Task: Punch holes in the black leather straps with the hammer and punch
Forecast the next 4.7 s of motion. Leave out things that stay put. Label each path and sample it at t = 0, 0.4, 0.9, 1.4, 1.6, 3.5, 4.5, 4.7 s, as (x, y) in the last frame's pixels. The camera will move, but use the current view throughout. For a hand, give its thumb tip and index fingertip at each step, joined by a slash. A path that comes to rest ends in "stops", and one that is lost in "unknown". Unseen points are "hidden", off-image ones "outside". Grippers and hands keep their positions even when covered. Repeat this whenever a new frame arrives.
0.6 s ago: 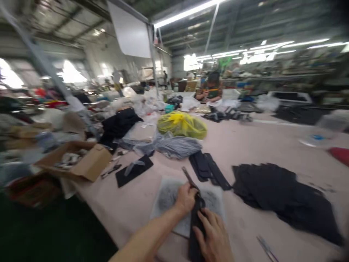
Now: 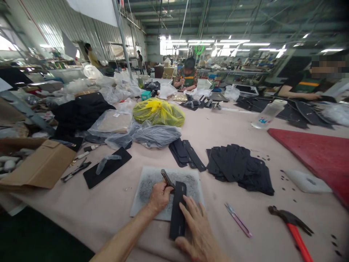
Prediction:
red-handled claw hammer: (296, 234) (296, 234) (296, 234) (296, 234) (296, 234) (280, 193) (213, 205) (237, 201)
metal hole punch: (167, 179) (161, 176) (169, 183) (170, 185) (172, 188) (182, 191) stops
black leather strap: (178, 210) (178, 188) (178, 182) stops
left hand: (171, 187)/(174, 189) (168, 184)/(170, 184) (174, 191)/(179, 191) (175, 192)/(180, 191) (176, 193)/(180, 191) (177, 196)/(180, 198) stops
right hand: (178, 238)/(179, 205) (179, 212)/(177, 190) (184, 205)/(180, 188) (186, 204)/(182, 183) (186, 204)/(182, 184) (279, 216)/(267, 213) (230, 212)/(237, 224) (243, 221)/(250, 237)

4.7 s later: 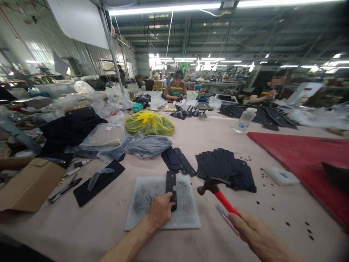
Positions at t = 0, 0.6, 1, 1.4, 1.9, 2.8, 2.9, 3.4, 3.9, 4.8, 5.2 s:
red-handled claw hammer: (224, 201) (254, 222) stops
metal hole punch: (174, 198) (171, 195) (155, 182) (154, 189) (153, 188) (150, 186) (150, 185) (152, 186) (153, 186) (154, 186) (167, 184)
black leather strap: (171, 189) (171, 189) (171, 192) (171, 191) (172, 195) (191, 189) (190, 189) hidden hidden hidden hidden
black leather strap: hidden hidden hidden hidden hidden hidden hidden hidden (193, 162) (172, 215) (174, 215)
left hand: (170, 203)/(173, 204) (171, 202)/(174, 199) (163, 189)/(164, 192) (159, 195)/(162, 194) (157, 193)/(160, 193) (157, 190)/(158, 191) (157, 190)/(159, 190) (158, 191)/(159, 191) (158, 191)/(159, 192) (160, 191)/(162, 193) (169, 188)/(173, 188)
right hand: (227, 217)/(235, 232) (194, 208)/(192, 195) (178, 209)/(175, 196) (176, 211)/(174, 200) (183, 202)/(183, 192) (195, 195)/(197, 196) (192, 199)/(195, 195) (203, 168)/(204, 164) (192, 167)/(193, 169) (177, 214)/(175, 198) (177, 216)/(175, 197)

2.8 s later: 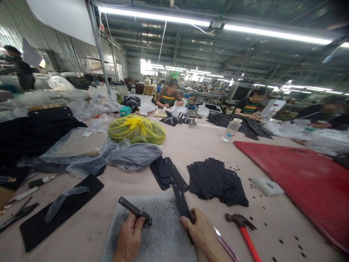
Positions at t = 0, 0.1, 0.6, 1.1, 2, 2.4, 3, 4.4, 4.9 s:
red-handled claw hammer: (249, 242) (249, 242) (249, 242) (249, 242) (249, 242) (249, 242) (249, 242) (217, 196) (202, 199)
metal hole punch: (135, 210) (135, 209) (136, 210) (138, 210) (140, 211) (155, 206) (156, 205) (165, 203) (167, 203)
black leather strap: hidden hidden hidden (185, 176) (162, 253) (164, 252) (167, 251) (162, 252) (162, 252)
left hand: (143, 217)/(145, 216) (143, 216)/(145, 215) (145, 217)/(146, 216) (144, 217)/(146, 217) (146, 218)/(149, 219) (158, 212)/(163, 210) (160, 211)/(164, 210) (161, 215)/(165, 214) (162, 214)/(165, 215)
right hand: (188, 217)/(191, 217) (185, 222)/(188, 217) (196, 182)/(197, 178) (184, 181)/(185, 183) (167, 248)/(165, 224) (167, 250)/(165, 223) (168, 250)/(166, 222) (221, 225)/(223, 230) (216, 222)/(219, 229)

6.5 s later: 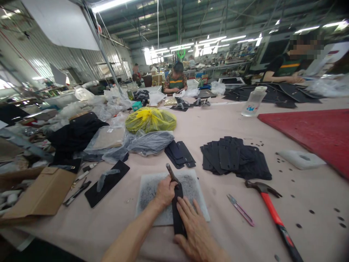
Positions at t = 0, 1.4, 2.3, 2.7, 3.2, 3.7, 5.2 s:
metal hole punch: (172, 174) (168, 183) (165, 183) (160, 182) (166, 184) (167, 188) (173, 189)
black leather strap: (179, 212) (174, 211) (175, 211) (175, 201) (174, 185) stops
left hand: (173, 182)/(176, 182) (168, 190)/(173, 189) (168, 189)/(172, 188) (166, 187)/(169, 187) (169, 192)/(174, 190) (171, 193)/(176, 192) (173, 195)/(178, 191)
right hand: (178, 242)/(175, 205) (182, 200)/(181, 204) unknown

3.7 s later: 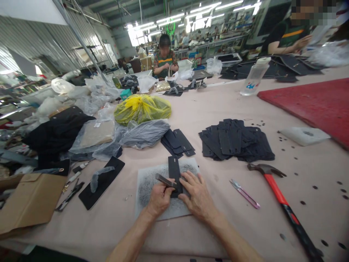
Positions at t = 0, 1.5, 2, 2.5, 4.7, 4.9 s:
red-handled claw hammer: (276, 189) (276, 189) (272, 186) hidden (287, 198) (287, 198)
metal hole punch: (166, 181) (172, 182) (175, 182) (178, 185) (171, 180) (161, 173)
left hand: (171, 186)/(176, 185) (174, 188)/(178, 183) (175, 190)/(177, 190) (175, 191)/(177, 191) (178, 192)/(181, 193) (167, 182)/(170, 182)
right hand: (183, 194)/(178, 180) (186, 195)/(180, 182) (258, 199)/(261, 191) unknown

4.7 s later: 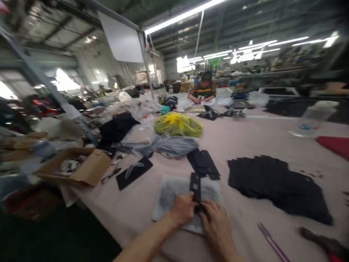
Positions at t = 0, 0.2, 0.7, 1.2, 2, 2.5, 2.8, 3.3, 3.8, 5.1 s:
metal hole punch: (195, 194) (188, 183) (187, 190) (182, 186) (174, 183) (175, 182) stops
black leather strap: (196, 191) (198, 193) (197, 192) (196, 193) (198, 191) (256, 214) (273, 227) (264, 217) (239, 195) (206, 159)
left hand: (200, 207)/(203, 210) (191, 192)/(194, 194) (189, 197)/(193, 199) (187, 194)/(191, 196) (181, 187)/(183, 190) stops
right hand: (206, 213)/(203, 207) (206, 213)/(202, 207) (202, 211)/(199, 206) (213, 209)/(209, 203) (200, 195)/(200, 196) (246, 202)/(244, 210) (278, 218)/(262, 225) (254, 202)/(252, 212) (233, 202)/(235, 202) (204, 162)/(208, 163)

